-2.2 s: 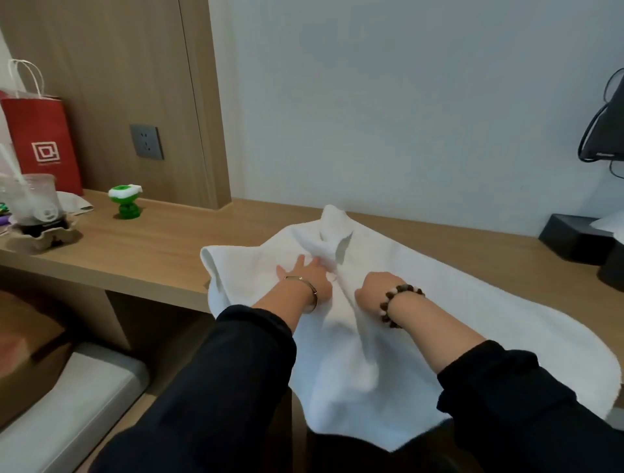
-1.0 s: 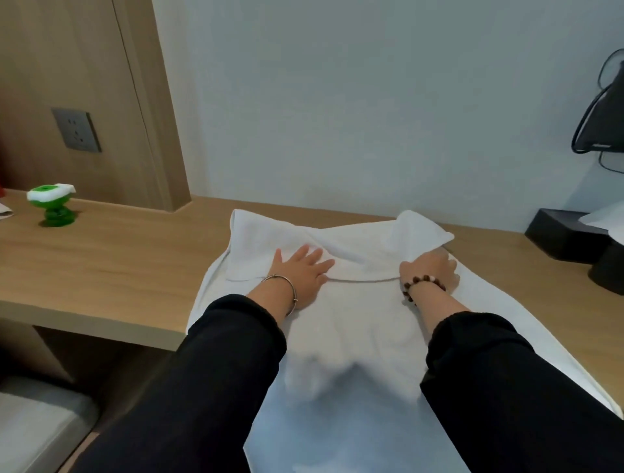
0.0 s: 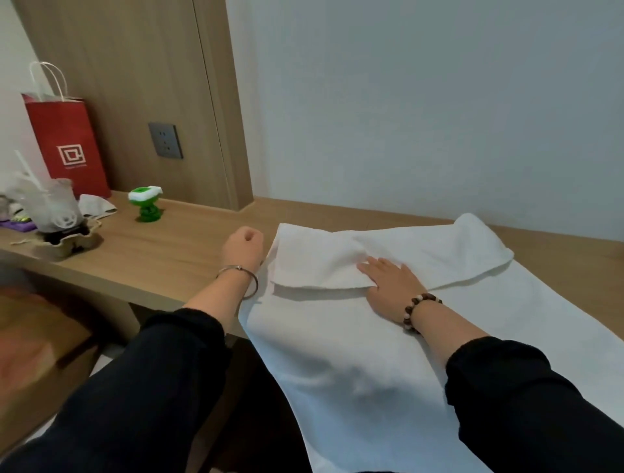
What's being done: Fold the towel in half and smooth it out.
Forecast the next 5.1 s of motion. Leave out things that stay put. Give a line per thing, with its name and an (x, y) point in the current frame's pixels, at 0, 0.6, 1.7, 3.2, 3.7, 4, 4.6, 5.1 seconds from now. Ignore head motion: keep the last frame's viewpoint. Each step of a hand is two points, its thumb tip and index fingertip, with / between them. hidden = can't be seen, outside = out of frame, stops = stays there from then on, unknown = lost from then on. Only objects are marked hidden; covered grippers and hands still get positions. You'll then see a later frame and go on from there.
white towel: (390, 336) (385, 332) (399, 308) (415, 323) (407, 279) (408, 285) (416, 285) (384, 275)
left hand: (257, 236)/(264, 241) (252, 234)/(238, 221) (377, 263)/(374, 240) (341, 299)/(349, 267) (337, 258)/(355, 230) (325, 216)/(353, 199) (343, 322)/(360, 299) (405, 329)/(411, 300)
right hand: (370, 284)/(357, 261) (371, 281)/(373, 257) (461, 260)/(458, 244) (478, 312)/(475, 284) (479, 266)/(467, 247) (521, 237)/(500, 223) (528, 345)/(477, 303) (520, 340)/(466, 304)

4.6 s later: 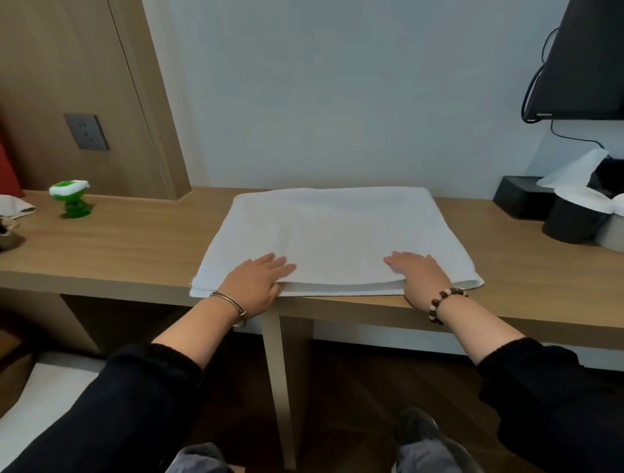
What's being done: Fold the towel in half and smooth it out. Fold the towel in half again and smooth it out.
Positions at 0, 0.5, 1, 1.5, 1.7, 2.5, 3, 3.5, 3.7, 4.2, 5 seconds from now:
white towel: (336, 242) (311, 237) (312, 237) (313, 237) (313, 237) (315, 239) (308, 239) (313, 239) (314, 238) (314, 239) (318, 241)
left hand: (280, 278)/(294, 259) (330, 276)/(334, 255) (333, 281)/(339, 263) (318, 279)/(322, 283) (326, 283)/(328, 287) (354, 287)/(353, 282) (352, 286)/(352, 284) (343, 281)/(340, 284) (340, 272)/(335, 278) (334, 282)/(328, 289) (295, 289)/(295, 260)
right hand: (417, 274)/(384, 251) (411, 271)/(375, 252) (401, 280)/(375, 260) (382, 278)/(374, 270) (384, 275)/(376, 272) (402, 274)/(390, 276) (417, 250)/(426, 229) (383, 257)/(383, 243) (383, 256)/(383, 242) (384, 257)/(384, 242) (402, 266)/(407, 249)

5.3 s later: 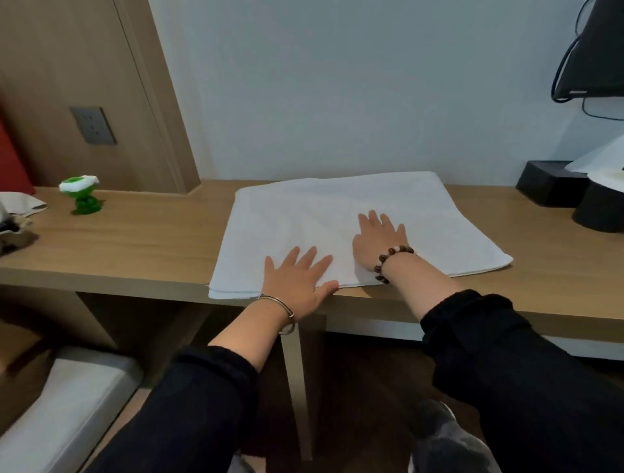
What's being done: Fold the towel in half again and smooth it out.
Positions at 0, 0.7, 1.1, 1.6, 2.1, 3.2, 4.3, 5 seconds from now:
white towel: (343, 232) (366, 226) (367, 226) (363, 225) (364, 225) (384, 241) (378, 251) (384, 274)
left hand: (334, 279)/(330, 252) (258, 266)/(257, 266) (244, 270)/(252, 270) (229, 285)/(232, 284) (242, 266)/(241, 269) (301, 264)/(297, 265) (298, 248)/(298, 229) (290, 239)/(279, 222)
right hand: (360, 233)/(362, 211) (354, 240)/(358, 227) (355, 240)/(358, 227) (354, 241)/(359, 228) (343, 254)/(338, 237) (345, 246)/(348, 231) (337, 265)/(336, 246) (308, 229)/(305, 216)

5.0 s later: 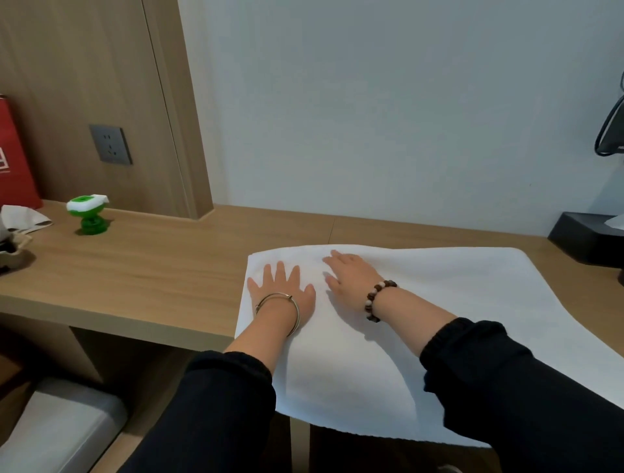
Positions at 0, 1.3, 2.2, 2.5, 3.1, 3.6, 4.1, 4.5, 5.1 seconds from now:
white towel: (409, 332) (395, 329) (378, 329) (380, 329) (389, 333) (389, 330) (409, 337) (407, 331) (370, 312)
left hand: (305, 282)/(293, 261) (347, 272)/(339, 254) (345, 273)/(340, 254) (345, 272)/(342, 253) (282, 261)/(274, 246) (333, 303)/(336, 278) (331, 297)/(333, 275) (327, 288)/(320, 275) (339, 283)/(312, 296)
right hand: (327, 273)/(323, 257) (377, 268)/(383, 253) (413, 263)/(413, 251) (422, 259)/(441, 251) (361, 271)/(358, 254) (360, 272)/(358, 255) (379, 307)/(396, 328) (373, 317)/(385, 330) (377, 308)/(366, 268)

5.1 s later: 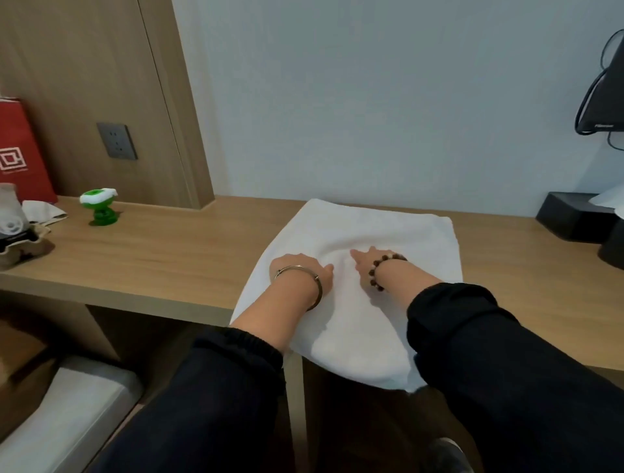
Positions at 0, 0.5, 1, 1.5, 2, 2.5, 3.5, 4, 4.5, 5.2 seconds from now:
white towel: (356, 288) (364, 301) (364, 299) (366, 299) (362, 299) (367, 291) (372, 286) (371, 255) (367, 269) (365, 269)
left hand: (326, 261)/(302, 274) (327, 276)/(323, 256) (314, 268)/(303, 250) (315, 268)/(305, 249) (319, 268)/(302, 263) (339, 234)/(335, 221) (295, 210)/(292, 210) (282, 168)/(286, 162) (288, 251)/(291, 251) (339, 263)/(336, 244)
right hand: (363, 285)/(354, 249) (398, 269)/(405, 269) (420, 258)/(429, 246) (441, 262)/(458, 262) (403, 260)/(409, 248) (379, 234)/(382, 222) (432, 214)/(432, 217) (463, 159)/(457, 156) (479, 282)/(461, 267) (474, 257)/(456, 251)

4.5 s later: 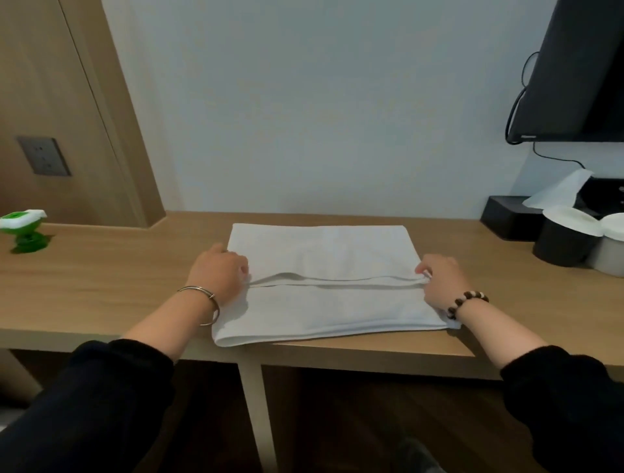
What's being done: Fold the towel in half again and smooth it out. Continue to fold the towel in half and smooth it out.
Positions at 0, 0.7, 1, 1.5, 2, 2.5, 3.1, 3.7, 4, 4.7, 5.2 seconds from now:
left hand: (243, 269)/(247, 268) (298, 277)/(294, 257) (287, 270)/(294, 268) (288, 276)/(287, 278) (278, 297)/(276, 294) (279, 279)/(275, 282) (247, 279)/(238, 285) (302, 279)/(310, 271) (306, 278)/(308, 277) (303, 277)/(303, 280) (299, 277)/(301, 281)
right hand: (433, 285)/(415, 271) (426, 262)/(410, 256) (420, 276)/(411, 281) (415, 273)/(409, 285) (378, 269)/(375, 275) (372, 279)/(377, 290) (360, 282)/(372, 284) (359, 278)/(351, 273) (396, 287)/(387, 282) (424, 275)/(420, 281) (426, 279)/(424, 284)

